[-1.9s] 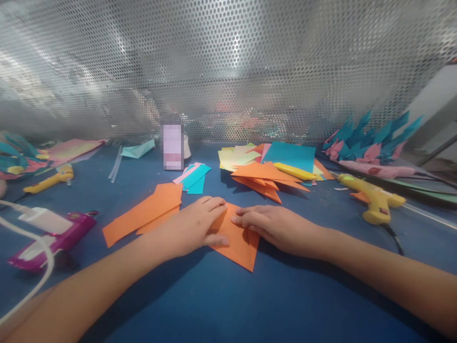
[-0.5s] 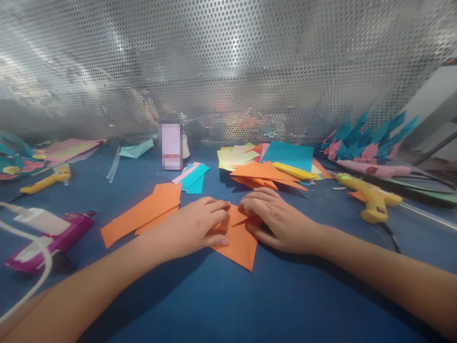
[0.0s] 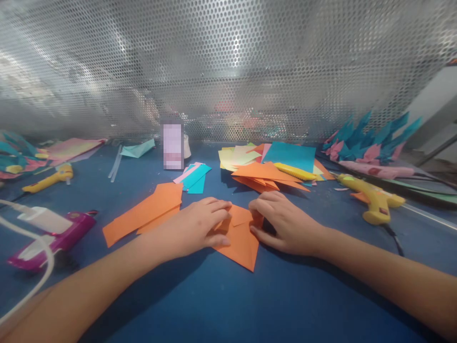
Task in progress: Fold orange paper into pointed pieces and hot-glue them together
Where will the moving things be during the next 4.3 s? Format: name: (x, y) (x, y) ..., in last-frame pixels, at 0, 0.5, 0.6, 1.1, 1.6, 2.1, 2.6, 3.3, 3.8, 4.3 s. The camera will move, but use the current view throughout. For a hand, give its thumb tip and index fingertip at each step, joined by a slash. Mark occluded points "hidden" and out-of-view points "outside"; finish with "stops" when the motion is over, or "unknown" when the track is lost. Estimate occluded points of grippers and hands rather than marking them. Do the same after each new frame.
left hand: (231, 241)/(229, 225) (229, 242)/(230, 224) (229, 242)/(229, 224) (215, 207)/(208, 194) (212, 204)/(207, 203) (219, 208)/(215, 211) (226, 220)/(226, 227) (226, 226)/(229, 229) (226, 226)/(230, 230) (222, 219)/(224, 228)
right hand: (254, 225)/(253, 219) (254, 224)/(249, 211) (252, 225)/(243, 209) (250, 229)/(236, 224) (250, 228)/(238, 222) (249, 231)/(234, 223) (249, 232)/(233, 223) (249, 235)/(232, 225) (248, 236)/(230, 227) (248, 236)/(230, 228)

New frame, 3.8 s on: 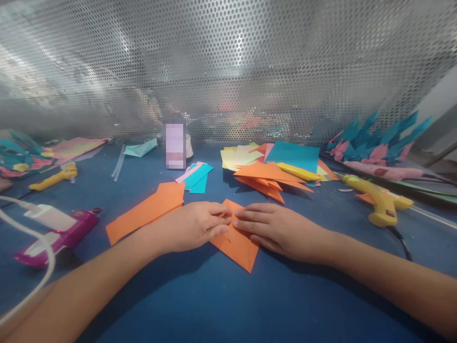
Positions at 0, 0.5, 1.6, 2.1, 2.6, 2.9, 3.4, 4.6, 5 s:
left hand: (229, 226)/(232, 230) (224, 219)/(227, 228) (217, 222)/(217, 225) (205, 229)/(209, 226) (210, 219)/(213, 225) (219, 219)/(217, 223) (222, 217)/(228, 225) (223, 216)/(236, 214) (221, 217)/(236, 212)
right hand: (251, 236)/(233, 227) (251, 237)/(232, 229) (252, 236)/(234, 229) (251, 236)/(234, 229) (251, 236)/(234, 229) (250, 234)/(234, 227) (251, 229)/(240, 223) (256, 213)/(247, 214) (257, 214)/(248, 214)

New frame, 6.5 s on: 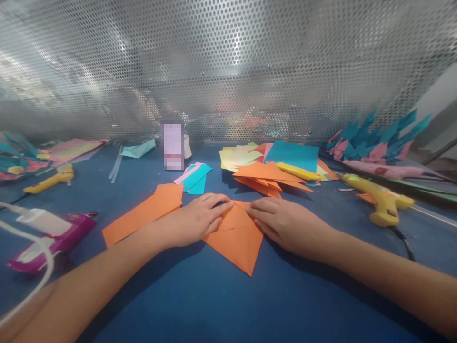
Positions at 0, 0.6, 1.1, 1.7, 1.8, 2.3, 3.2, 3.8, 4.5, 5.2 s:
right hand: (256, 219)/(248, 216) (258, 219)/(251, 217) (257, 218)/(249, 216) (257, 219)/(250, 217) (257, 220)/(249, 218) (256, 221)/(250, 219) (255, 219)/(246, 217) (254, 219)/(254, 221) (249, 222)/(245, 209) (255, 205)/(252, 202)

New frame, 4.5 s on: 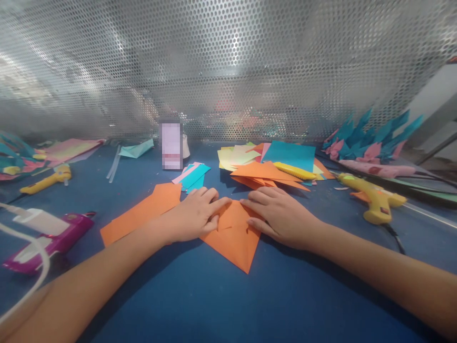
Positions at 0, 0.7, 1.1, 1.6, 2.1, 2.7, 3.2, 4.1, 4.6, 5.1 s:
left hand: (216, 214)/(231, 204) (217, 214)/(232, 204) (219, 213)/(235, 208) (217, 215)/(239, 207) (223, 215)/(231, 206) (214, 207)/(216, 197) (208, 207)/(207, 199) (207, 209)/(209, 219) (207, 213)/(211, 223) (207, 214)/(207, 226)
right hand: (246, 221)/(243, 208) (251, 204)/(249, 201) (251, 206)/(250, 205) (253, 214)/(242, 210) (247, 221)/(243, 225) (249, 216)/(243, 224) (247, 219)/(226, 206) (247, 220)/(224, 208) stops

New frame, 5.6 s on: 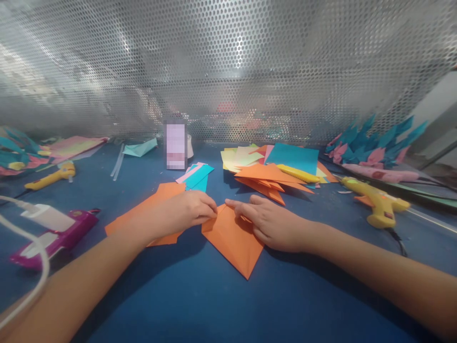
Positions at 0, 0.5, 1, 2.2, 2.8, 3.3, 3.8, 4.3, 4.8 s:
orange folded origami paper: (233, 238) (233, 238) (233, 238) (233, 238) (235, 238) (236, 238) (238, 242) (235, 222) (237, 207)
left hand: (212, 214)/(213, 225) (212, 214)/(212, 226) (210, 217)/(208, 227) (216, 213)/(206, 214) (228, 215)/(224, 223) (224, 217)/(223, 224) (231, 222)/(232, 206) (227, 202)/(226, 203) (223, 208)/(221, 200)
right hand: (254, 223)/(226, 204) (254, 223)/(226, 205) (254, 223)/(227, 204) (258, 221)/(234, 212) (259, 223)/(236, 212) (259, 222)/(239, 218) (258, 219)/(242, 209) (253, 206)/(253, 205) (254, 201)/(250, 188)

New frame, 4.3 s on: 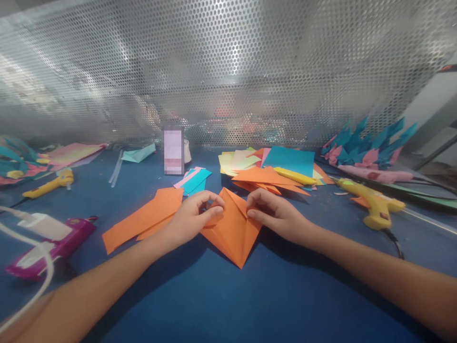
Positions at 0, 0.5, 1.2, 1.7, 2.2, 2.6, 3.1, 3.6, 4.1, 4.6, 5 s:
orange folded origami paper: (231, 227) (233, 212) (233, 221) (229, 230) (229, 232) (227, 215) (226, 215) (226, 215) stops
left hand: (223, 207)/(222, 208) (219, 213)/(217, 205) (205, 215)/(213, 220) (215, 249)/(211, 238) (223, 264)/(222, 233) (218, 222)/(214, 230) (215, 212)/(217, 217) (214, 211)/(216, 216) (213, 210)/(216, 218) (214, 215)/(216, 220) (202, 220)/(213, 226)
right hand: (249, 210)/(249, 209) (249, 205)/(246, 193) (256, 211)/(247, 215) (252, 235)/(247, 231) (249, 244)/(242, 237) (250, 219)/(239, 217) (248, 214)/(235, 214) (246, 217)/(232, 212) (245, 218)/(234, 216) (251, 224)/(227, 225) (250, 224)/(226, 225)

